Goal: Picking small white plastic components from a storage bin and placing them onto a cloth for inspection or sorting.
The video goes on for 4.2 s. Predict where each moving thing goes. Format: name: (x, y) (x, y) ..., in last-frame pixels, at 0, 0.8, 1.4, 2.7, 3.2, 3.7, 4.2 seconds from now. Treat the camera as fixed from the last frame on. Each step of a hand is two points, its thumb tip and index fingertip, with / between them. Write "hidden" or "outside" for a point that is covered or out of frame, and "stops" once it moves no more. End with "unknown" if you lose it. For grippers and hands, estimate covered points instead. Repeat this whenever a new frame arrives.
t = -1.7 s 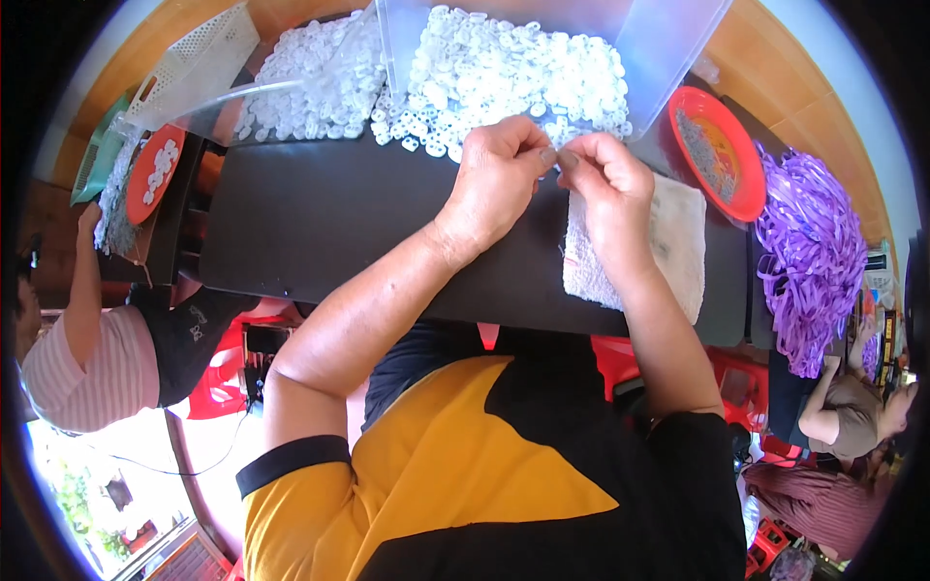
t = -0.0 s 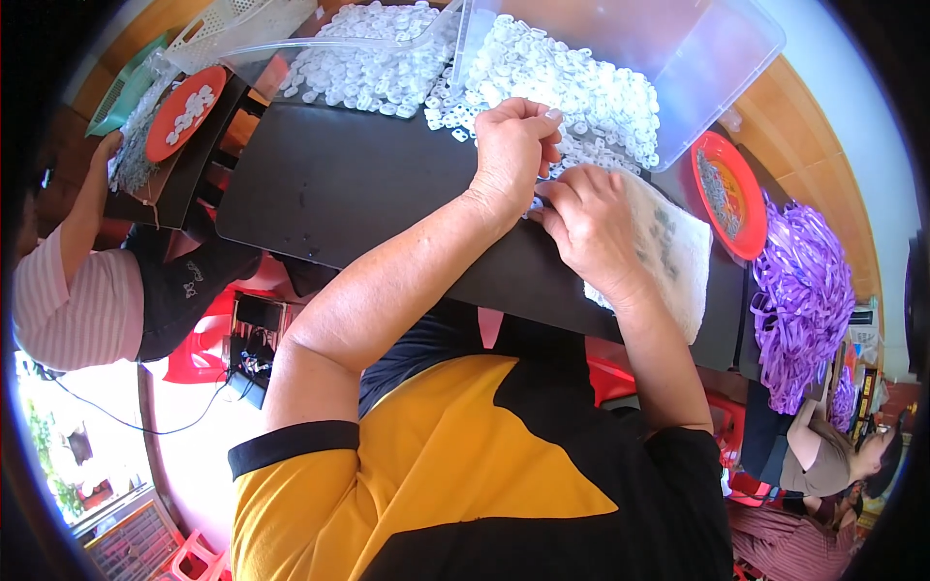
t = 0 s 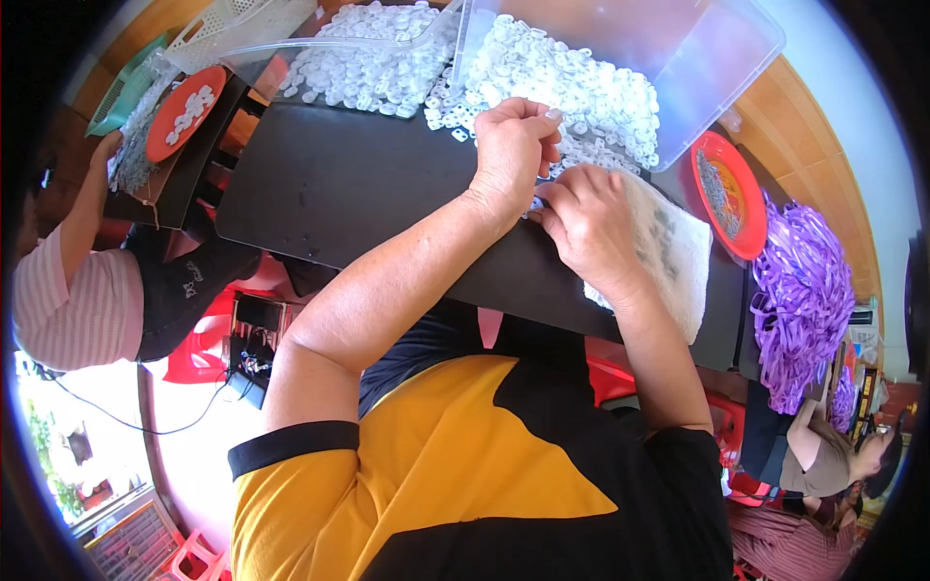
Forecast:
small white plastic clip body: (555, 117) (588, 139) (602, 160) (603, 169) (602, 172) (560, 113) (574, 115)
right hand: (542, 214)/(546, 198) (613, 165)/(616, 161) (628, 163)/(627, 156) (615, 162)/(609, 171) (613, 162)/(608, 175) (581, 204)/(580, 200) (585, 202)/(580, 196)

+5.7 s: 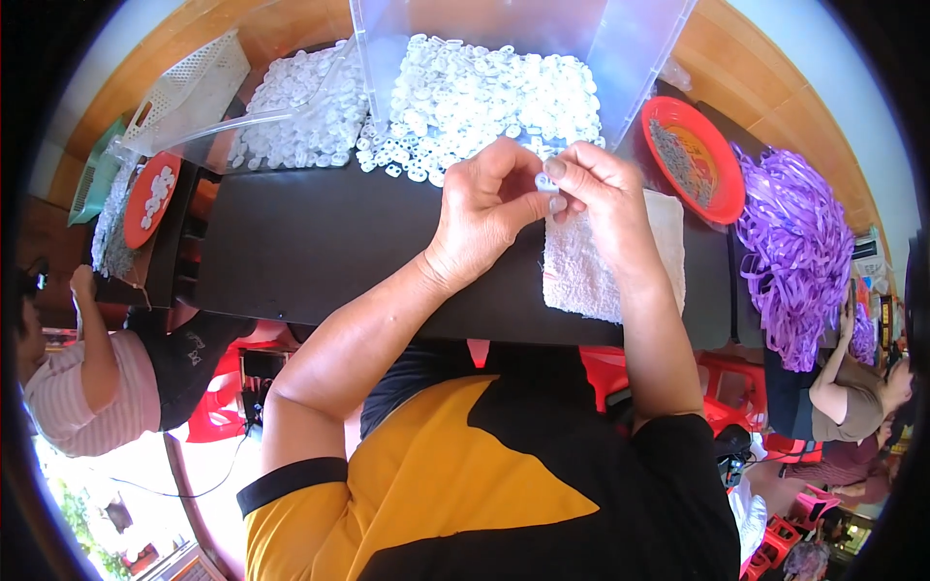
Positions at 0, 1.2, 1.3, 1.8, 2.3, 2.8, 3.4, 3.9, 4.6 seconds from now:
small white plastic clip body: hidden hidden hidden hidden (554, 216) (537, 181) (537, 170) (535, 167) (536, 176)
thin metal pin: hidden (623, 238) (610, 232) (594, 223) (562, 215) (542, 176) (538, 167) hidden hidden
left hand: (553, 203)/(535, 183) (467, 217)/(469, 213) (469, 217)/(470, 213) (492, 224)/(494, 219) (546, 214)/(548, 217) (525, 162)/(530, 175) (534, 171)/(527, 162) (532, 168)/(529, 171) (528, 174)/(527, 179)
right hand: (548, 164)/(548, 180) (633, 237)/(632, 232) (621, 232)/(619, 231) (602, 225)/(600, 222) (573, 219)/(573, 212) (559, 169)/(556, 163) (547, 163)/(551, 159) (546, 168)/(551, 163) (555, 176)/(556, 170)

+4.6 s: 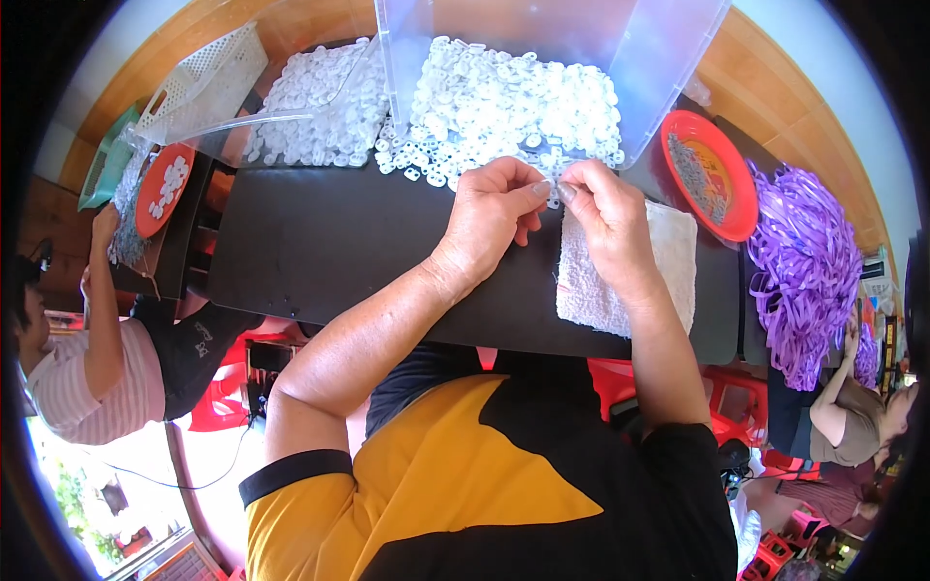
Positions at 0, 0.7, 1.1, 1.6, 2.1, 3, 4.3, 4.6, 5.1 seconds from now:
left hand: (546, 187)/(544, 191) (544, 191)/(542, 195) (545, 189)/(544, 192) (543, 187)/(541, 191) (543, 195)/(543, 198) (561, 200)/(564, 199) (484, 131)/(492, 132) (472, 132)/(484, 133) (458, 115)/(468, 119)
right hand: (573, 189)/(574, 184) (561, 195)/(561, 190) (569, 187)/(569, 184) (568, 189)/(569, 184) (561, 197)/(559, 196) (446, 125)/(453, 110) (477, 189)/(473, 178) (476, 212)/(464, 192) (494, 207)/(490, 198)

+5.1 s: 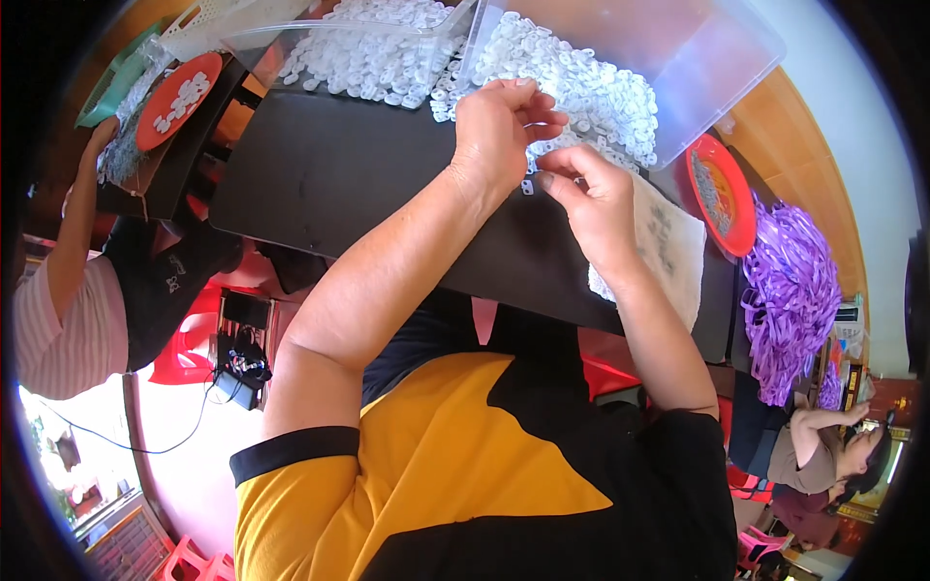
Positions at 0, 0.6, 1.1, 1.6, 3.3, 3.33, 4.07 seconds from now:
small white slotted plastic plate: (527, 186) (491, 189) (524, 182) hidden hidden hidden hidden
left hand: (526, 85)/(533, 91) (497, 65)/(510, 72) (505, 70)/(513, 76) (547, 99)/(552, 104) (590, 148)/(586, 157) stops
right hand: (543, 177)/(541, 167) (498, 193)/(499, 186) (530, 188)/(537, 178) (537, 157)/(540, 147) (608, 150)/(603, 149) (608, 151)/(603, 149) (620, 150)/(615, 141)

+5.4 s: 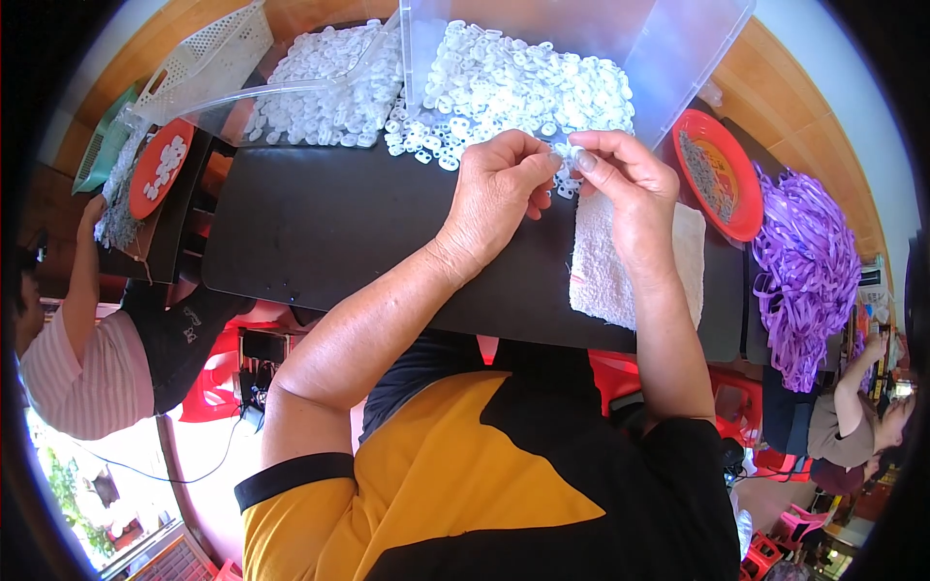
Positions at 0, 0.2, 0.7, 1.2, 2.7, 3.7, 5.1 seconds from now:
small white plastic clip body: (561, 155) (565, 159) (566, 162) (557, 169) (557, 156) (511, 117) (579, 186)
left hand: (557, 160)/(556, 169) (562, 165)/(560, 173) (563, 162)/(559, 171) (555, 169)/(551, 177) (550, 151)/(549, 167) (513, 118)/(521, 133) (581, 205)/(574, 177)
right hand: (584, 156)/(577, 140) (580, 158)/(574, 142) (586, 152)/(578, 156) (567, 163)/(562, 172) (570, 154)/(567, 169) (540, 209)/(534, 199) (589, 171)/(583, 190)

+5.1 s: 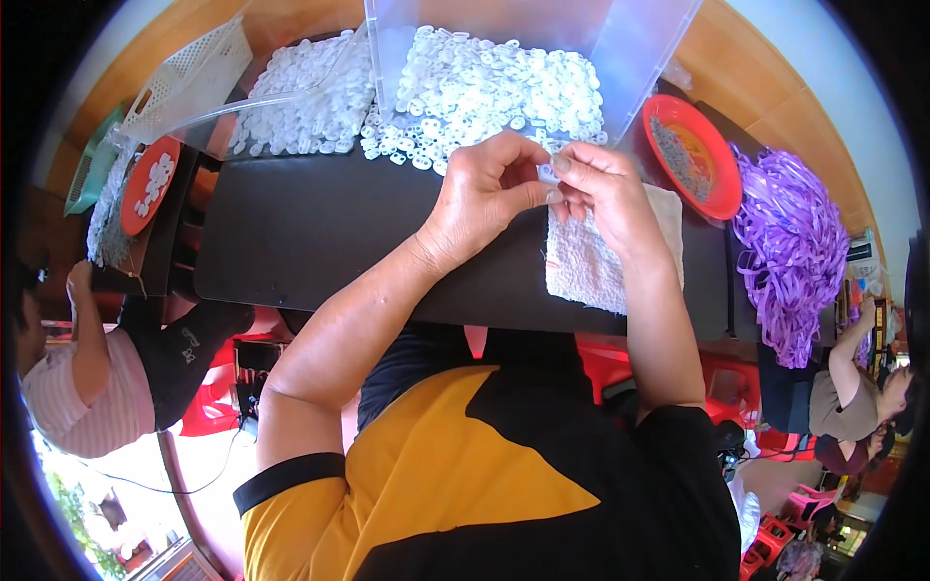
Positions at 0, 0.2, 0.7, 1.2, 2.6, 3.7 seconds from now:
small white plastic clip body: (548, 174) (549, 180) (511, 125) hidden hidden hidden
left hand: (551, 193)/(542, 167) (553, 197)/(542, 173) (503, 133)/(482, 111) (402, 138)/(400, 130) (531, 200)/(536, 190) (568, 207)/(575, 201)
right hand: (556, 159)/(552, 178) (560, 159)/(555, 180) (581, 141)/(567, 157) (607, 124)/(595, 148) (619, 205)/(623, 201) (610, 205)/(613, 197)

